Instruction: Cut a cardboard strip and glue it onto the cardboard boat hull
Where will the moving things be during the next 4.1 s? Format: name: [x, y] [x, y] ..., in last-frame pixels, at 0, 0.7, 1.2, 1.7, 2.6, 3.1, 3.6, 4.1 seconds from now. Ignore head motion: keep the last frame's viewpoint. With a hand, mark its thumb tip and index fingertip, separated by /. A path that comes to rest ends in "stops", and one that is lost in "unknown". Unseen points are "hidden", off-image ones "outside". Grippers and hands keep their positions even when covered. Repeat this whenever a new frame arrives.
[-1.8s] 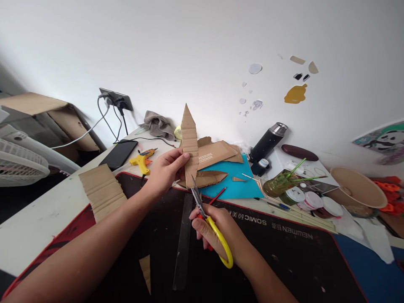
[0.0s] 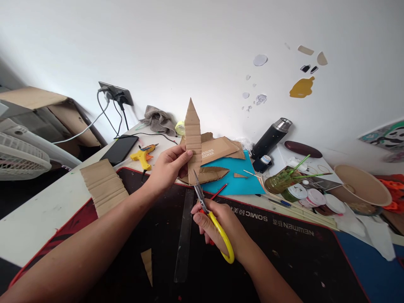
pointed cardboard strip: [193, 141] [194, 139] [194, 139] [190, 141] [183, 134] [184, 134] [185, 136] [182, 133]
left hand: [197, 151]/[194, 157] [199, 151]/[196, 157] [199, 152]/[197, 157] [198, 150]/[193, 155] [191, 144]/[189, 148] [192, 144]/[191, 149] [195, 146]/[193, 149] [190, 144]/[191, 147]
right hand: [186, 216]/[193, 218] [186, 213]/[197, 220] [188, 211]/[198, 219] [184, 216]/[196, 222] [189, 224]/[190, 218] [183, 228]/[190, 220] [183, 227]/[191, 219] [188, 221]/[191, 218]

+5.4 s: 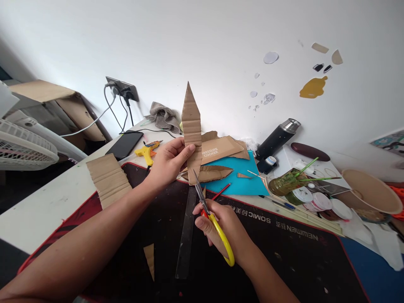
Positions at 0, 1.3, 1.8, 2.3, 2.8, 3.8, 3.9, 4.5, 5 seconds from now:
right hand: [188, 221]/[194, 218] [192, 213]/[202, 222] [190, 212]/[199, 222] [184, 229]/[195, 221] [184, 226]/[195, 222] [183, 227]/[195, 221] [183, 226]/[195, 222] [180, 228]/[194, 223] [180, 228]/[196, 225]

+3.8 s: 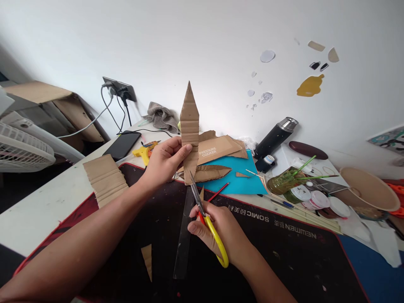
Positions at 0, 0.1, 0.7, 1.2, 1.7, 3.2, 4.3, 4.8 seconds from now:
pointed cardboard strip: [190, 133] [191, 134] [194, 134] [195, 135] [195, 137] [197, 139] [196, 139] [192, 140]
left hand: [198, 144]/[194, 149] [199, 144]/[195, 150] [199, 149]/[194, 154] [201, 150]/[196, 153] [201, 151]/[198, 152] [200, 151]/[199, 153] [204, 154]/[200, 155] [201, 147]/[192, 156]
right hand: [179, 227]/[192, 221] [180, 226]/[192, 222] [177, 228]/[192, 223] [176, 228]/[193, 225] [183, 218]/[196, 226] [176, 232]/[191, 223] [189, 212]/[198, 227] [186, 217]/[194, 225]

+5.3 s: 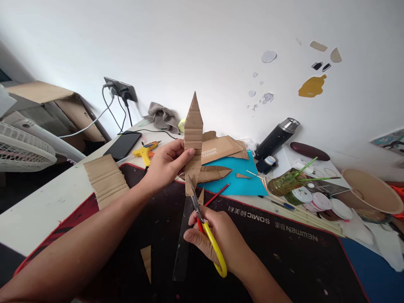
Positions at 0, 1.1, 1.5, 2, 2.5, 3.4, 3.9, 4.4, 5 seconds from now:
pointed cardboard strip: [193, 141] [197, 145] [197, 145] [197, 145] [198, 145] [199, 147] [199, 146] stops
left hand: [203, 150]/[194, 156] [206, 156]/[196, 160] [205, 155]/[197, 159] [204, 153]/[197, 158] [203, 155]/[195, 161] [203, 155]/[195, 164] [204, 156]/[196, 162] stops
right hand: [174, 237]/[192, 230] [190, 217]/[200, 230] [192, 217]/[200, 231] [180, 227]/[194, 232] [176, 230]/[193, 230] [192, 217]/[198, 229] [188, 221]/[195, 229] [175, 238]/[194, 233] [185, 220]/[197, 231]

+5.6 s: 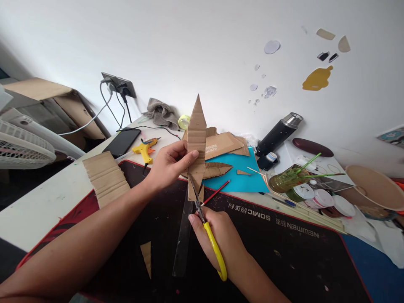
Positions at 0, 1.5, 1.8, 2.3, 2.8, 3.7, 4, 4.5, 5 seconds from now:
pointed cardboard strip: [197, 145] [196, 149] [196, 149] [198, 148] [198, 150] [199, 151] [200, 152] [199, 151] [189, 143]
left hand: [203, 151]/[197, 157] [205, 149]/[199, 156] [204, 150]/[198, 156] [206, 152]/[197, 158] [206, 151]/[199, 157] [204, 153]/[199, 158] [205, 153]/[198, 160] [206, 152]/[199, 159] [195, 139]/[190, 147]
right hand: [190, 215]/[201, 230] [176, 226]/[194, 232] [184, 217]/[194, 229] [186, 216]/[196, 231] [174, 227]/[191, 234] [175, 227]/[193, 234] [184, 219]/[195, 233] [186, 219]/[197, 234] [187, 213]/[200, 231]

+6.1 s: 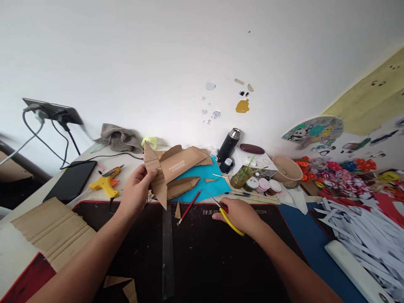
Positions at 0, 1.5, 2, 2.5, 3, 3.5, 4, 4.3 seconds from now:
pointed cardboard strip: [156, 175] [171, 176] [180, 182] [184, 184] [185, 195] [184, 199] [177, 206] [176, 207]
left hand: [161, 169]/[160, 165] [170, 174]/[167, 177] [183, 184]/[176, 180] [182, 184]/[184, 183] [186, 203]/[182, 206] [191, 203]/[187, 208] [192, 201]/[190, 209] [191, 200]/[185, 209]
right hand: [214, 215]/[222, 212] [200, 179]/[199, 186] [207, 175]/[208, 188] [208, 174]/[211, 190] [198, 181]/[201, 190] [193, 183]/[196, 194] [188, 187]/[191, 196] [191, 185]/[194, 196]

